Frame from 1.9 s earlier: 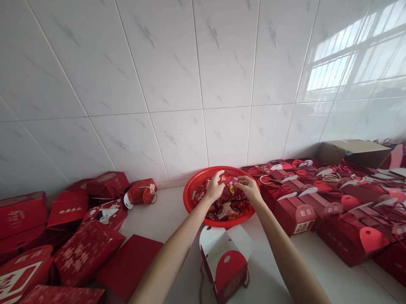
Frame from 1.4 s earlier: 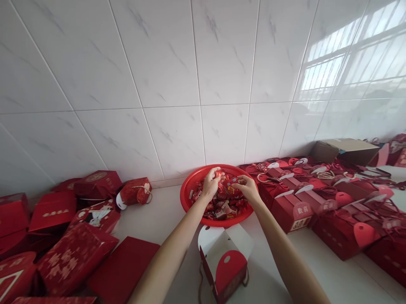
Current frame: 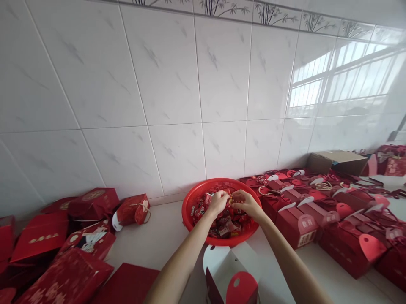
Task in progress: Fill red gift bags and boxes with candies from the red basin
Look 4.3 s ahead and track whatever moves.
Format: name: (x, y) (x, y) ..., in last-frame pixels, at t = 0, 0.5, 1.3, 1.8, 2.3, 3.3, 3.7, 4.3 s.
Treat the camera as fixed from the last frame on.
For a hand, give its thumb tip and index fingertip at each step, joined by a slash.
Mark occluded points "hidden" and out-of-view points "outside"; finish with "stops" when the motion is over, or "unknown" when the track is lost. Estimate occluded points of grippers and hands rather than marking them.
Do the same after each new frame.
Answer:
handful of wrapped candies: (233, 200) (235, 199) (235, 200) (238, 197) (236, 198) (230, 203) (235, 216) (240, 228)
left hand: (229, 195)/(227, 199) (222, 193)/(225, 187) (235, 190)/(236, 192) (232, 187)/(235, 186) (224, 200)/(229, 186) (226, 195)/(224, 192) (230, 215)/(234, 213) (218, 232)/(220, 235)
right hand: (231, 204)/(232, 197) (230, 202)/(231, 191) (235, 190)/(235, 194) (245, 186)/(245, 187) (240, 187)/(241, 189) (233, 197)/(229, 197) (246, 212)/(241, 211) (242, 221)/(237, 224)

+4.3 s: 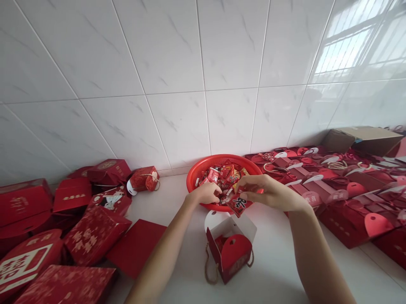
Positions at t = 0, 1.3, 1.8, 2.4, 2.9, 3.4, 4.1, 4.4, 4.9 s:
red gift box with rope handles: (230, 248) (230, 248) (228, 253) (229, 263) (230, 264) (233, 263) (228, 256) (225, 253) (230, 248)
handful of wrapped candies: (236, 200) (224, 248) (224, 248) (224, 248) hidden hidden hidden hidden hidden
left hand: (218, 202)/(220, 204) (220, 217)/(220, 220) (211, 247)/(215, 227) (218, 249)/(216, 233) (222, 255)/(227, 221) (244, 259)/(231, 254) (224, 251)/(223, 235) (224, 248)/(224, 229) (225, 220)/(229, 199)
right hand: (240, 194)/(235, 196) (242, 185)/(240, 186) (233, 228)/(227, 227) (251, 283)/(234, 275) outside/(223, 292) (247, 247)/(248, 243) (243, 241)/(247, 238) (259, 241)/(257, 235) (243, 223)/(238, 222)

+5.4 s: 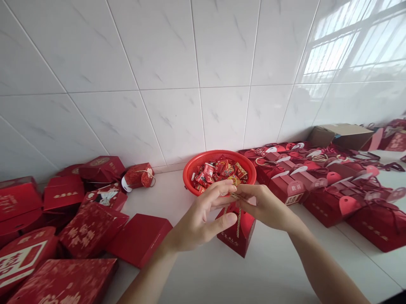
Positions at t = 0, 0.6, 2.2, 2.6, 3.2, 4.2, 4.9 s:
red gift box with rope handles: (237, 228) (264, 205) hidden hidden hidden hidden hidden
red gift bag with gold characters: (91, 230) (91, 230) (91, 230) (91, 230) (94, 235) (218, 228) (227, 220)
left hand: (236, 215)/(239, 190) (227, 188)/(228, 186) (200, 195)/(206, 189) (146, 211)/(148, 203) (118, 201)/(72, 206) (218, 248)/(216, 186) (215, 204)/(214, 212)
right hand: (235, 200)/(230, 202) (274, 171)/(270, 174) unknown

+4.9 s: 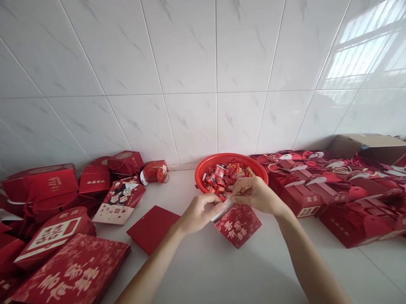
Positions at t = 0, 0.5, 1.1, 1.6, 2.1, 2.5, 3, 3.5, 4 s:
red gift bag with gold characters: (237, 222) (220, 219) (217, 213) (216, 216) stops
handful of wrapped candies: hidden hidden hidden hidden (227, 167) (244, 167) (247, 170) (247, 171) (242, 175)
left hand: (226, 204)/(224, 213) (224, 205)/(219, 217) (216, 176)/(217, 185) (223, 176)/(222, 174) (221, 164)/(225, 165) (223, 173)/(228, 172) (228, 179)/(226, 176) (233, 174)/(226, 176) (233, 165)/(229, 168)
right hand: (231, 200)/(233, 201) (234, 216)/(233, 215) (236, 196)/(231, 197) (237, 175)/(239, 179) (234, 172)/(236, 174) (243, 164)/(246, 169) (247, 164)/(251, 168) (247, 165)/(250, 168) (245, 168)/(248, 165)

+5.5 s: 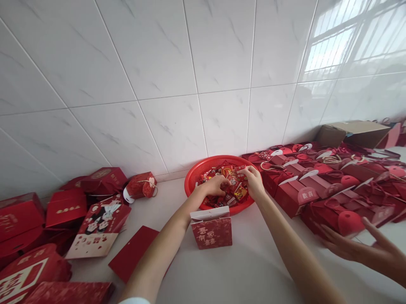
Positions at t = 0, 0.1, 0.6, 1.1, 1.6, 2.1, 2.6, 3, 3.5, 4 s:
left hand: (224, 194)/(231, 190) (225, 194)/(229, 191) (227, 184)/(227, 182) (228, 206)/(232, 201) (229, 207)/(233, 200) (233, 208)/(230, 199) stops

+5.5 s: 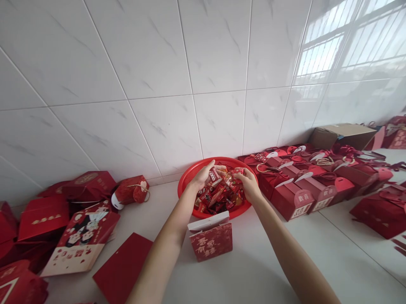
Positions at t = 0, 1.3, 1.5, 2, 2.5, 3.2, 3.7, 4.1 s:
left hand: (220, 163)/(225, 172) (227, 214)/(224, 212) (232, 213)/(225, 209) (224, 214)/(224, 209) (227, 171)/(227, 168) (227, 174)/(228, 168) (228, 176)/(229, 172) (216, 188)/(222, 189)

